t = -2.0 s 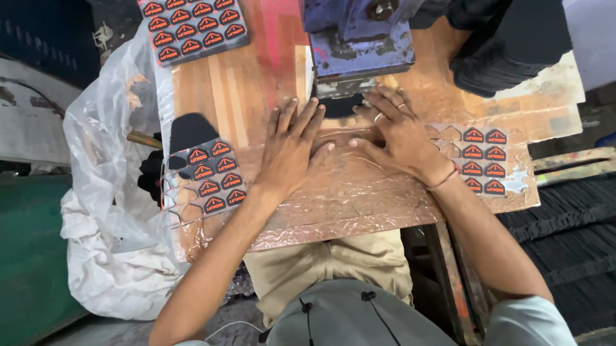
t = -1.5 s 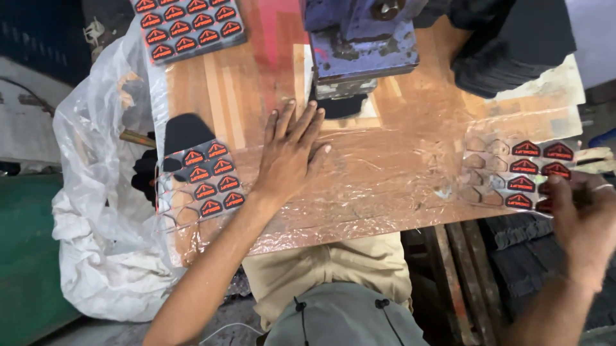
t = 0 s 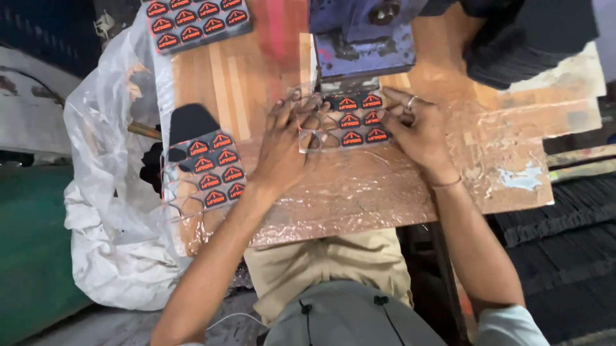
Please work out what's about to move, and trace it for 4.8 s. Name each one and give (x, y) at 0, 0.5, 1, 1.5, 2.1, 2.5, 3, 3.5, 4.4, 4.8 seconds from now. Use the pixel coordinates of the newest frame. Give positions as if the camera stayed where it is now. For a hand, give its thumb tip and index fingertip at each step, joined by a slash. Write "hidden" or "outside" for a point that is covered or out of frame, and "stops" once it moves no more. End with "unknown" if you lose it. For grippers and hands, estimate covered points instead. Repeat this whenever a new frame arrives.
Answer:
clear sheet of orange logo labels: (203, 176) (180, 208) (320, 199) (421, 193) (436, 164) (485, 167) (485, 167) (485, 167) (485, 167) (494, 182)
clear sheet of orange logo labels: (344, 122) (337, 123) (337, 123) (337, 123) (337, 123) (346, 123) (239, 179) (203, 181) stops
black fabric piece: (193, 131) (134, 184) (310, 151) (212, 180) hidden hidden hidden hidden hidden hidden
black fabric piece: (346, 102) (346, 102) (346, 102) (346, 102) (346, 102) (337, 94) (216, 138) (189, 141) stops
black fabric piece: hidden hidden hidden hidden hidden (558, 16) (567, 17) (345, 103) stops
left hand: (315, 140)/(323, 106) (174, 199)/(165, 182) (322, 153)/(317, 141) (218, 175)/(176, 138) (298, 111)/(257, 59) (347, 97)/(330, 46) (230, 162)/(207, 120) (317, 127)/(303, 85) (331, 138)/(324, 102) (329, 141)/(323, 105)
right hand: (382, 117)/(383, 92) (415, 199)/(415, 179) (335, 188)/(337, 178) (469, 170)/(466, 167) (485, 147)/(491, 135) (557, 74)/outside (510, 124)/(517, 106) (360, 154)/(361, 111) (407, 147)/(427, 126) (535, 174)/(536, 171)

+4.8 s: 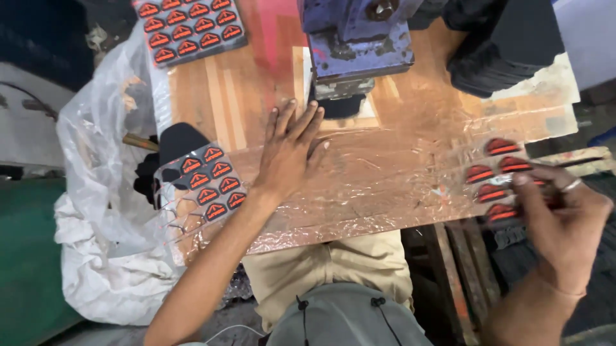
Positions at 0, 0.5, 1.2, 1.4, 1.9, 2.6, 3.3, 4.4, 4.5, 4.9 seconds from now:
clear sheet of orange logo labels: (486, 181) (333, 110) (332, 112) (333, 111) (330, 113) (330, 113) (330, 113) (329, 124) (306, 141) (208, 185)
clear sheet of orange logo labels: (199, 188) (199, 188) (199, 188) (199, 188) (195, 198) (315, 200) (418, 156) (475, 166) stops
black fabric piece: (184, 149) (184, 149) (184, 149) (184, 149) (165, 165) (309, 153) (131, 165) hidden hidden hidden
black fabric piece: (341, 106) (341, 106) (341, 106) (341, 106) (341, 106) (341, 106) (341, 106) (310, 88) (297, 102) (196, 155)
black fabric piece: hidden hidden hidden hidden hidden hidden hidden (529, 28) (534, 33) (351, 160)
left hand: (326, 146)/(320, 111) (326, 142)/(323, 108) (319, 140)/(324, 107) (319, 142)/(324, 109) (185, 168)/(156, 148) (319, 154)/(315, 145) (112, 186)/(98, 182) (329, 112)/(311, 61) (305, 135)/(289, 85) (211, 174)/(175, 129)
right hand: (524, 173)/(525, 169) (378, 122)/(378, 93) (377, 125)/(377, 94) (376, 125)/(376, 94) (409, 177)/(410, 160) (343, 178)/(345, 171) (463, 143)/(476, 125) (543, 70)/(552, 52) (564, 58)/(568, 48) (367, 218)/(369, 183)

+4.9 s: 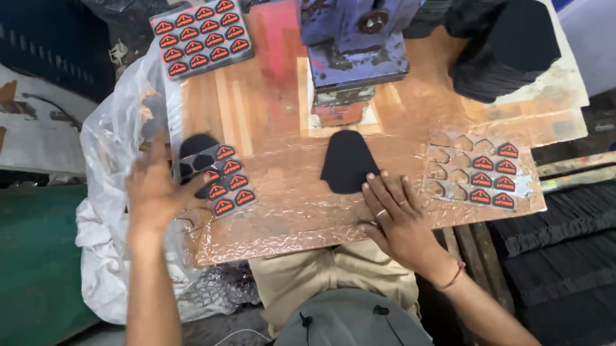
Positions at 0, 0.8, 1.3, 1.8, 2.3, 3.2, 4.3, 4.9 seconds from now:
clear sheet of orange logo labels: (212, 187) (210, 182) (210, 182) (210, 182) (210, 182) (213, 182) (307, 292) (410, 160)
clear sheet of orange logo labels: (473, 171) (473, 171) (508, 175) (339, 129) (332, 115) (337, 117) stops
black fabric piece: (200, 160) (199, 154) (199, 154) (199, 154) (199, 154) (202, 155) (313, 180) (134, 171)
black fabric piece: (348, 163) (341, 108) stops
left hand: (215, 177)/(182, 135) (332, 149)/(321, 112) (329, 151)/(319, 115) (329, 149)/(323, 114) (325, 145)/(324, 112) (230, 167)/(199, 141) (319, 150)/(316, 159) (203, 168)/(190, 148)
right hand: (365, 221)/(366, 186) (355, 144)/(357, 113) (549, 183)/(552, 187) (378, 146)/(374, 118) (374, 123)/(376, 91) (393, 162)/(396, 142) (339, 286)/(326, 284) (461, 164)/(456, 171)

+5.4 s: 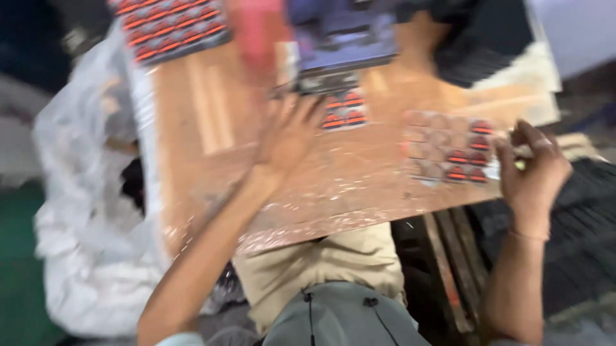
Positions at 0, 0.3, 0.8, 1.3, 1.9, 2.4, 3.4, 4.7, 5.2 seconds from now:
clear sheet of orange logo labels: (449, 149) (449, 149) (449, 149) (449, 149) (449, 149) (449, 149) (306, 135) (314, 99) (316, 104)
clear sheet of orange logo labels: (332, 108) (328, 107) (177, 163) (172, 159) stops
black fabric piece: (325, 96) (316, 96) (165, 140) (160, 134) stops
black fabric piece: hidden (499, 25) (337, 155) (325, 100) stops
left hand: (318, 124)/(327, 102) (308, 129)/(320, 110) (200, 196)/(184, 162) (318, 139)/(307, 98) (320, 137)/(310, 95) (321, 142)/(312, 104) (316, 148)/(309, 108) (316, 139)/(307, 102) (245, 133)/(209, 93)
right hand: (503, 143)/(517, 128) (501, 71)/(529, 35) (379, 195)/(377, 177) (341, 144)/(343, 98) (345, 130)/(347, 97) (345, 134)/(346, 100) (366, 153)/(359, 133) (356, 99)/(359, 79) (372, 134)/(373, 113)

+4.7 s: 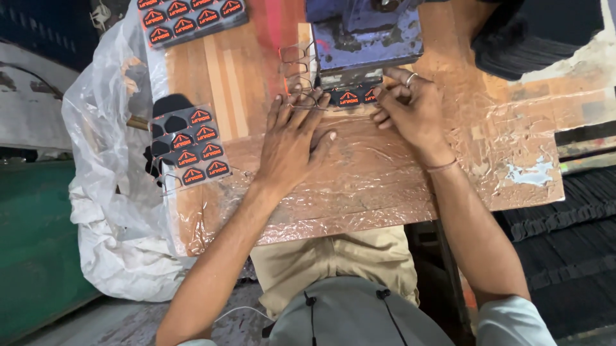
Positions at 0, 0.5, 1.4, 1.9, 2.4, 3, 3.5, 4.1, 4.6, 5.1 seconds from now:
clear sheet of orange logo labels: (332, 91) (334, 98) (334, 98) (334, 98) (334, 98) (311, 113) (205, 125) (194, 136) stops
clear sheet of orange logo labels: (188, 149) (188, 149) (318, 202) (425, 175) (435, 158) (487, 163) stops
black fabric piece: (175, 121) (175, 121) (318, 176) (283, 148) (128, 189) hidden hidden hidden hidden hidden
black fabric piece: (350, 96) (350, 96) (350, 96) (350, 96) (350, 96) (314, 105) (208, 118) (194, 130) stops
black fabric piece: hidden hidden hidden hidden hidden (559, 2) (558, 4) (367, 139) (343, 86) (344, 90)
left hand: (332, 135)/(325, 94) (257, 126)/(219, 84) (320, 146)/(315, 154) (312, 177)/(315, 155) (329, 141)/(328, 105) (296, 151)/(312, 126) (213, 163)/(215, 151) (238, 187)/(198, 145) (332, 130)/(319, 84) (334, 134)/(324, 93)
right hand: (378, 91)/(384, 69) (393, 133)/(396, 109) (347, 176)/(344, 168) (479, 161)/(477, 155) (488, 146)/(496, 135) (558, 60)/(583, 27) (588, 39)/(593, 29) (373, 211)/(383, 169) (360, 143)/(366, 91) (361, 136)/(366, 96)

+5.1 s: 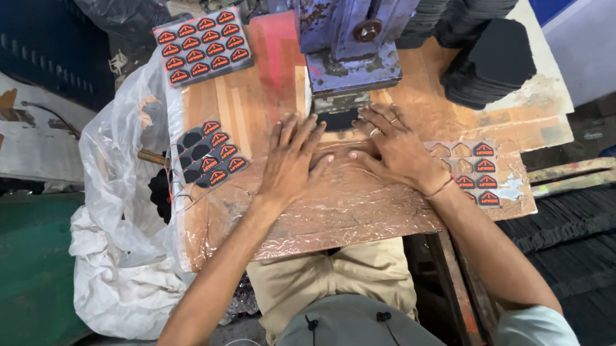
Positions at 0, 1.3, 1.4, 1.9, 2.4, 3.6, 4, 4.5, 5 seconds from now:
clear sheet of orange logo labels: (204, 161) (204, 161) (204, 161) (204, 161) (204, 161) (314, 207) (318, 318) (420, 166) (453, 171)
clear sheet of orange logo labels: (462, 173) (336, 119) (326, 111) (331, 118) (329, 112) (330, 123) stops
black fabric piece: (204, 155) (204, 155) (204, 155) (204, 155) (204, 155) (312, 196) (315, 197) (170, 176) hidden
left hand: (331, 157)/(320, 122) (333, 162)/(324, 125) (334, 161)/(324, 124) (331, 160)/(322, 125) (331, 158)/(324, 122) (297, 167)/(277, 159) (318, 172)/(310, 186) (237, 175)/(229, 157) (323, 139)/(335, 119)
right hand: (354, 158)/(357, 124) (373, 133)/(374, 105) (367, 120)/(371, 94) (370, 128)/(372, 105) (371, 126)/(373, 103) (344, 179)/(339, 172) (349, 292)/(344, 297) (451, 173)/(456, 159) (495, 173)/(504, 161)

